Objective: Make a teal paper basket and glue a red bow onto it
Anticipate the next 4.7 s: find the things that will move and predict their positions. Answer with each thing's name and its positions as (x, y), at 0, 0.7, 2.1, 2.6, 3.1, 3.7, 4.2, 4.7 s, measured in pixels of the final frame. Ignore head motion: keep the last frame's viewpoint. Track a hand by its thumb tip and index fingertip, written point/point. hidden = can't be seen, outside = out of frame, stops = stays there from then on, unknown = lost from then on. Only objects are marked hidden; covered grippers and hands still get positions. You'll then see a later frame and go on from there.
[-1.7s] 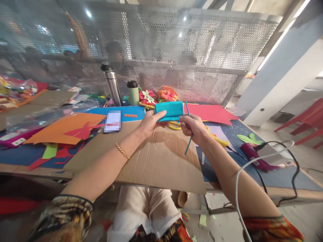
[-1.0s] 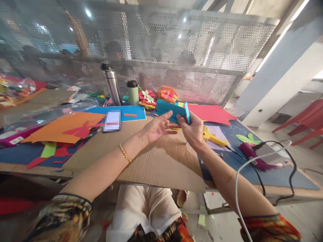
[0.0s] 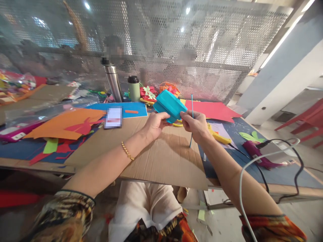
teal folded paper basket: (170, 106) (170, 105) (160, 99) (160, 102) (159, 101) (165, 104) stops
teal paper strip: (192, 121) (193, 121) (178, 141) stops
yellow hot glue gun: (218, 136) (218, 136) (215, 133) (213, 125) (186, 111) (187, 121) stops
left hand: (171, 115)/(170, 113) (173, 110)/(171, 110) (160, 107)/(156, 107) (160, 107)/(160, 109) (159, 107)/(157, 108) (164, 110)/(161, 112) stops
right hand: (177, 112)/(186, 121) (176, 110)/(186, 120) (216, 136)/(218, 135) (213, 131)/(213, 128) (184, 119)/(191, 129) (182, 127)/(191, 139) (183, 126)/(189, 136) (183, 127)/(188, 134)

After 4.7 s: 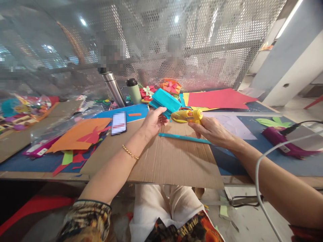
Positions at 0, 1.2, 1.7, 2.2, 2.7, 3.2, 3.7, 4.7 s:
teal folded paper basket: (166, 101) (166, 101) (165, 101) (165, 102) (160, 98) (158, 97) (156, 96) (165, 98)
teal paper strip: (185, 138) (185, 138) (185, 138) (185, 138) (185, 138) (185, 138) (171, 135) (179, 119)
yellow hot glue gun: (189, 116) (189, 116) (189, 116) (188, 117) (206, 105) (217, 123) (221, 124) (221, 124)
left hand: (167, 108)/(164, 111) (167, 109)/(165, 112) (166, 108)/(164, 110) (166, 108)/(164, 110) (162, 105)/(159, 108) (161, 103)/(156, 106) (159, 101)/(155, 106) (166, 105)/(164, 108)
right hand: (187, 122)/(194, 130) (188, 123)/(189, 127) (188, 122)/(194, 130) (187, 123)/(194, 131) (204, 112)/(211, 120) (219, 117)/(217, 117) (176, 136)/(177, 137) (174, 117)/(185, 125)

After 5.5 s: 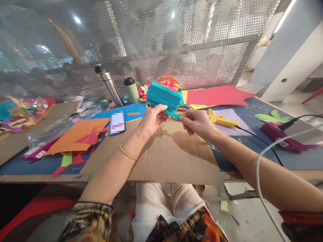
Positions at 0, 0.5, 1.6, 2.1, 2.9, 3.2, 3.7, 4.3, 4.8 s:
teal folded paper basket: (164, 97) (162, 100) (169, 104) (171, 104) (173, 102) stops
teal paper strip: (177, 117) (177, 118) (194, 134) (196, 135) (198, 135) stops
left hand: (168, 106)/(165, 107) (168, 110)/(164, 107) (174, 116)/(167, 114) (174, 116)/(169, 114) (177, 116)/(171, 113) (176, 116)/(171, 115) (177, 117)/(169, 117) (176, 118)/(174, 117) (177, 117)/(175, 117)
right hand: (173, 116)/(185, 125) (173, 117)/(184, 124) (167, 122)/(176, 123) (168, 120)/(175, 124) (169, 120)/(178, 123) stops

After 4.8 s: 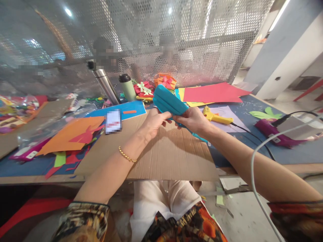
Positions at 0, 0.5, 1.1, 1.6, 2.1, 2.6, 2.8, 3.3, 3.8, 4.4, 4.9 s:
teal folded paper basket: (170, 101) (169, 101) (170, 100) (164, 97) (165, 97) (164, 97) (164, 96) (176, 91) (174, 93) (170, 95) (166, 95)
teal paper strip: (194, 134) (194, 134) (193, 131) (188, 128) (189, 128) (188, 129) (188, 129) (193, 125) (192, 127) (189, 130) (188, 128)
left hand: (173, 115)/(171, 115) (173, 115)/(169, 115) (173, 110)/(171, 112) (167, 108)/(166, 110) (169, 109)/(167, 110) (169, 110)/(167, 111) (169, 111)/(167, 112) (169, 108)/(172, 108) (176, 110)/(174, 111) (169, 110)/(168, 113) (168, 110)/(163, 113)
right hand: (167, 119)/(174, 121) (167, 120)/(172, 121) (170, 118)/(175, 121) (169, 119)/(177, 124) (171, 119)/(177, 125) (167, 120)/(177, 125) (168, 120)/(176, 125) (174, 114)/(179, 116) (170, 116)/(178, 118) (169, 127)/(174, 120) (175, 108)/(179, 112)

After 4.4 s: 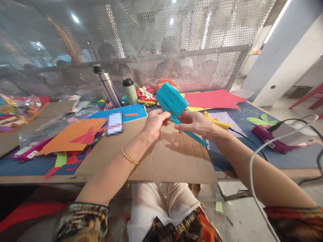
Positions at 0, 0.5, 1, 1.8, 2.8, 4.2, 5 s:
teal folded paper basket: (172, 99) (168, 99) (169, 99) (170, 99) (173, 100) (178, 116) (172, 112)
teal paper strip: (190, 133) (189, 132) (189, 131) (188, 131) (169, 140) (200, 132) (189, 116)
left hand: (171, 114)/(169, 116) (169, 114)/(165, 116) (169, 114)/(166, 116) (169, 114)/(167, 116) (168, 111)/(164, 113) (181, 125)/(185, 109) (173, 113)/(174, 112)
right hand: (170, 130)/(176, 123) (177, 112)/(180, 116) (175, 118)/(180, 121) (176, 116)/(181, 118) (186, 100)/(179, 115) (189, 104)/(186, 112) (187, 109)/(186, 119)

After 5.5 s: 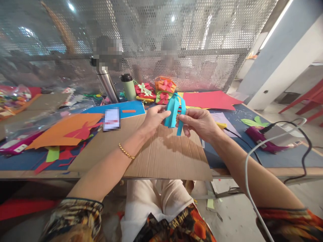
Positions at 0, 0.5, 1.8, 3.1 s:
teal folded paper basket: (172, 112) (171, 116) (177, 122) (171, 127)
teal paper strip: (183, 109) (178, 110) (182, 110) (176, 110)
left hand: (171, 112)/(172, 110) (170, 117)/(174, 110) (174, 118)/(181, 114) (171, 119)/(169, 122)
right hand: (179, 116)/(178, 121) (168, 128)/(173, 119) (179, 117)/(184, 117) (182, 110)/(181, 111)

